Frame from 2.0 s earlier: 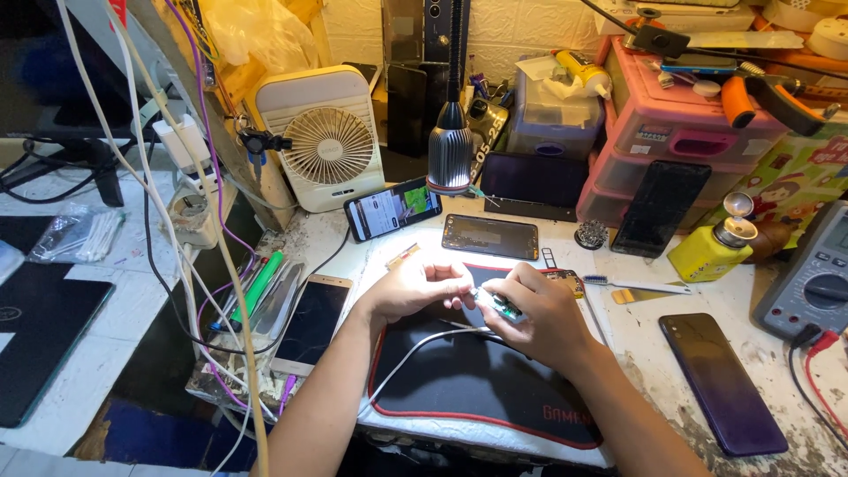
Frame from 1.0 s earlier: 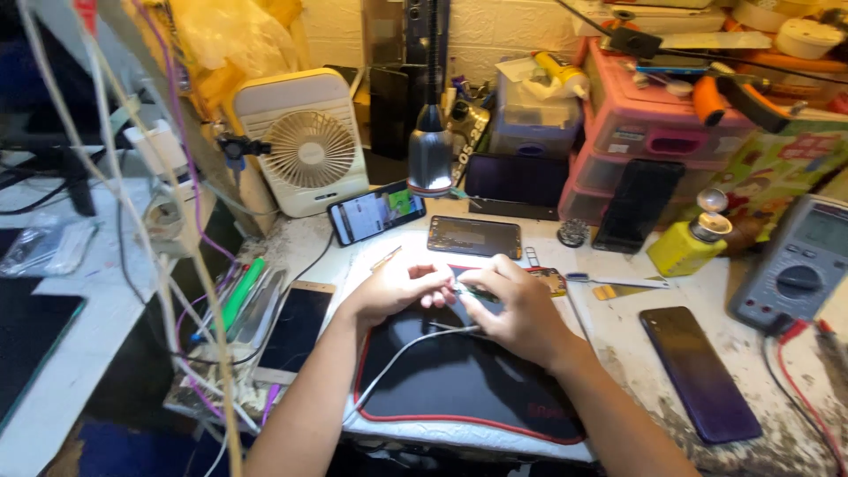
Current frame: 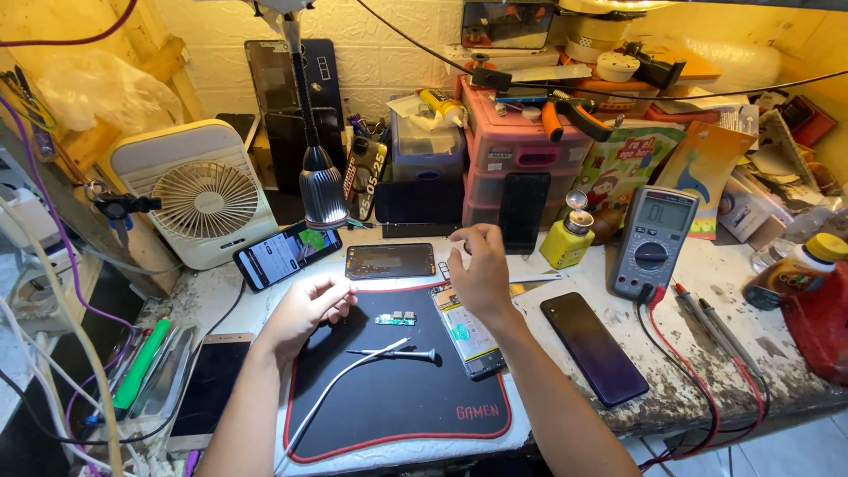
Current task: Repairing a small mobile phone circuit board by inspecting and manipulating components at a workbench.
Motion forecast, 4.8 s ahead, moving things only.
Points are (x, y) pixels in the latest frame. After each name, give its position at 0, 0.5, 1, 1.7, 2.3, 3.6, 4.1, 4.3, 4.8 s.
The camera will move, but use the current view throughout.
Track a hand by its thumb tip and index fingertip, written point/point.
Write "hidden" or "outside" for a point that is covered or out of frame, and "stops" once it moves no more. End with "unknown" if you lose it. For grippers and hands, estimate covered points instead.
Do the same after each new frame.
translucent drawer with pink handle: (530, 156) (530, 156) (530, 156) (530, 156) (528, 156) (547, 182) stops
black phone screen panel: (523, 212) (523, 204) (522, 208) (519, 241) stops
left hand: (350, 284)/(358, 295) (355, 287)/(361, 297) (357, 289)/(362, 299) (360, 289)/(365, 299) (360, 292)/(364, 304) (365, 293)/(364, 306) (345, 289)/(350, 298) (339, 303)/(331, 324) (339, 246)/(328, 272)
right hand: (455, 250)/(453, 240) (499, 222)/(537, 182) (503, 229)/(538, 183) (547, 198)/(542, 191) (539, 170)/(543, 142) (624, 171)/(615, 168) unknown

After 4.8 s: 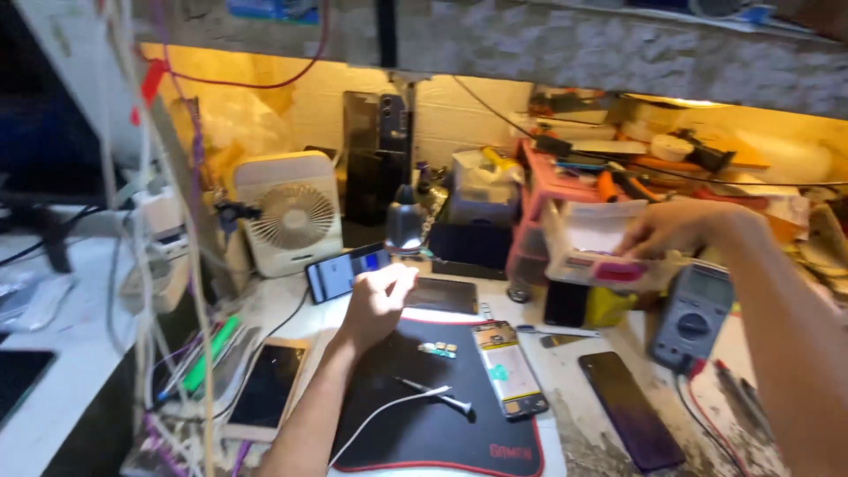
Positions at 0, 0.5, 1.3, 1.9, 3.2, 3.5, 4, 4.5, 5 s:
blue cylindrical battery with wires: hidden hidden hidden hidden hidden (628, 207) (628, 189) (555, 278) (472, 288)
left hand: (411, 276)/(398, 299) (405, 292)/(398, 315) (400, 290)/(397, 311) (398, 291)/(392, 312) (394, 287)/(388, 306) (393, 291)/(384, 311) (396, 291)/(388, 312) (400, 284)/(387, 305) (420, 312)/(423, 308)
right hand: (630, 260)/(617, 261) (615, 243)/(630, 256) (605, 246)/(613, 229) (613, 249)/(617, 251) (570, 184)/(561, 185) (635, 194)/(623, 201) (638, 185)/(634, 184) (562, 261)/(548, 260) (419, 303)/(419, 296)

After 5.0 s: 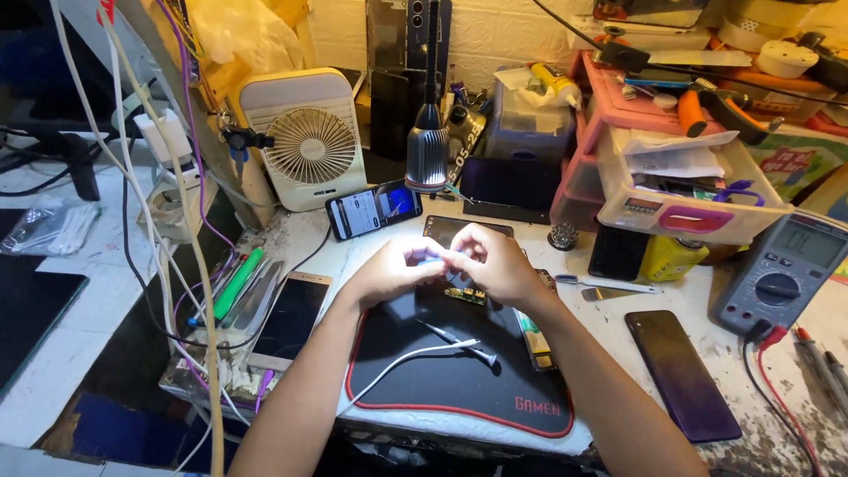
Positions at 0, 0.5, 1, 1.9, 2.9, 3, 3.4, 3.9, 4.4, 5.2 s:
small green circuit board: (465, 294) (459, 294) (471, 251) (466, 246) (479, 270) (480, 269) (483, 267) (474, 255) (458, 258) (457, 260)
blue cylindrical battery with wires: (507, 244) (434, 248) (427, 259) (423, 246) (425, 260) (424, 259) (422, 260) (426, 286) (436, 288) (437, 291)
left hand: (447, 266)/(451, 261) (437, 259)/(446, 242) (438, 259)/(442, 234) (429, 240)/(437, 218) (445, 251)/(451, 250) (446, 250)/(452, 249) (442, 250)/(445, 255) (444, 254)/(452, 258) stops
right hand: (447, 255)/(448, 248) (473, 292)/(469, 285) (470, 265)/(472, 229) (461, 254)/(463, 221) (456, 262)/(454, 254) (455, 259)/(452, 258) (462, 265)/(457, 251) (470, 264)/(467, 241) (458, 272)/(461, 247) (459, 269)/(459, 246)

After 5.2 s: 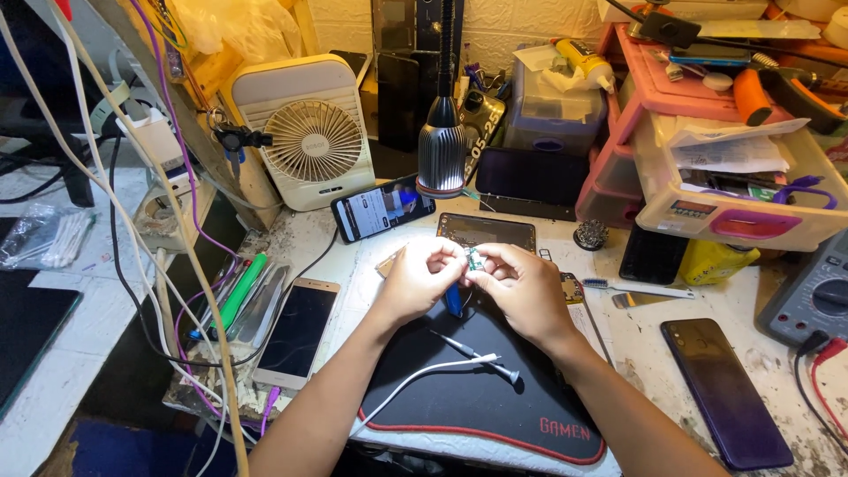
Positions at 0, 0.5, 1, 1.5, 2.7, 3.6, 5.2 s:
small green circuit board: (474, 261) (470, 264) (460, 255) (455, 243) (456, 243) (472, 242) (481, 252)
blue cylindrical battery with wires: (453, 299) (451, 302) (445, 287) (444, 278) (447, 276) (458, 280) (463, 279)
left hand: (466, 261)/(471, 260) (463, 258)/(468, 262) (446, 249)/(458, 251) (435, 234)/(443, 233) (437, 236)/(445, 236) (449, 236)/(449, 234) (469, 248)/(473, 254)
right hand: (478, 275)/(477, 249) (470, 280)/(471, 251) (485, 268)/(468, 254) (463, 278)/(466, 246) (469, 271)/(470, 266) (478, 275)/(478, 269) unknown

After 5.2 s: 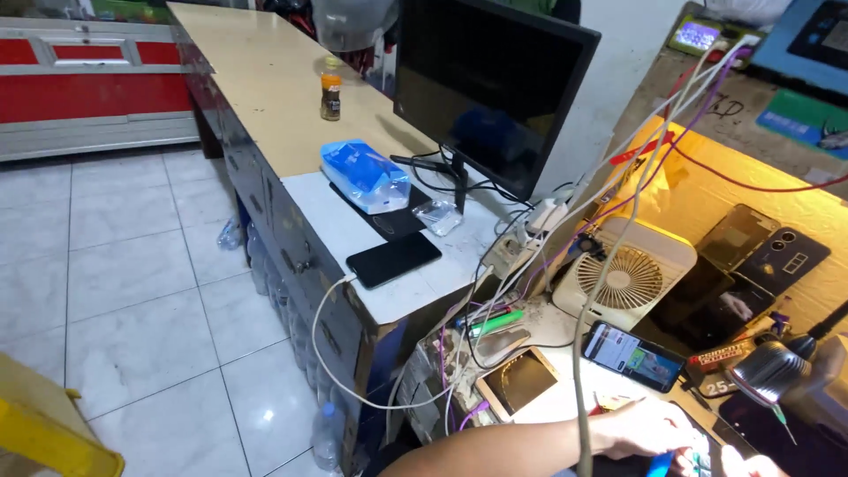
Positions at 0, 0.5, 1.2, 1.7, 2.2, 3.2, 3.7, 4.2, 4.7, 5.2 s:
small green circuit board: (700, 458) (688, 449) (684, 447) (675, 420) (679, 418) (698, 431) stops
blue cylindrical battery with wires: (660, 464) (649, 463) (646, 461) (647, 440) (654, 444) (674, 460) (679, 463) (678, 463) (672, 460) (671, 458)
left hand: (688, 445)/(687, 454) (675, 432)/(681, 439) (668, 441)/(677, 444) (665, 404)/(666, 400) (663, 397)/(664, 400) (679, 413)/(684, 415) (685, 418)/(689, 420) (684, 417)/(689, 419) (678, 414)/(686, 420) (676, 413)/(687, 420)

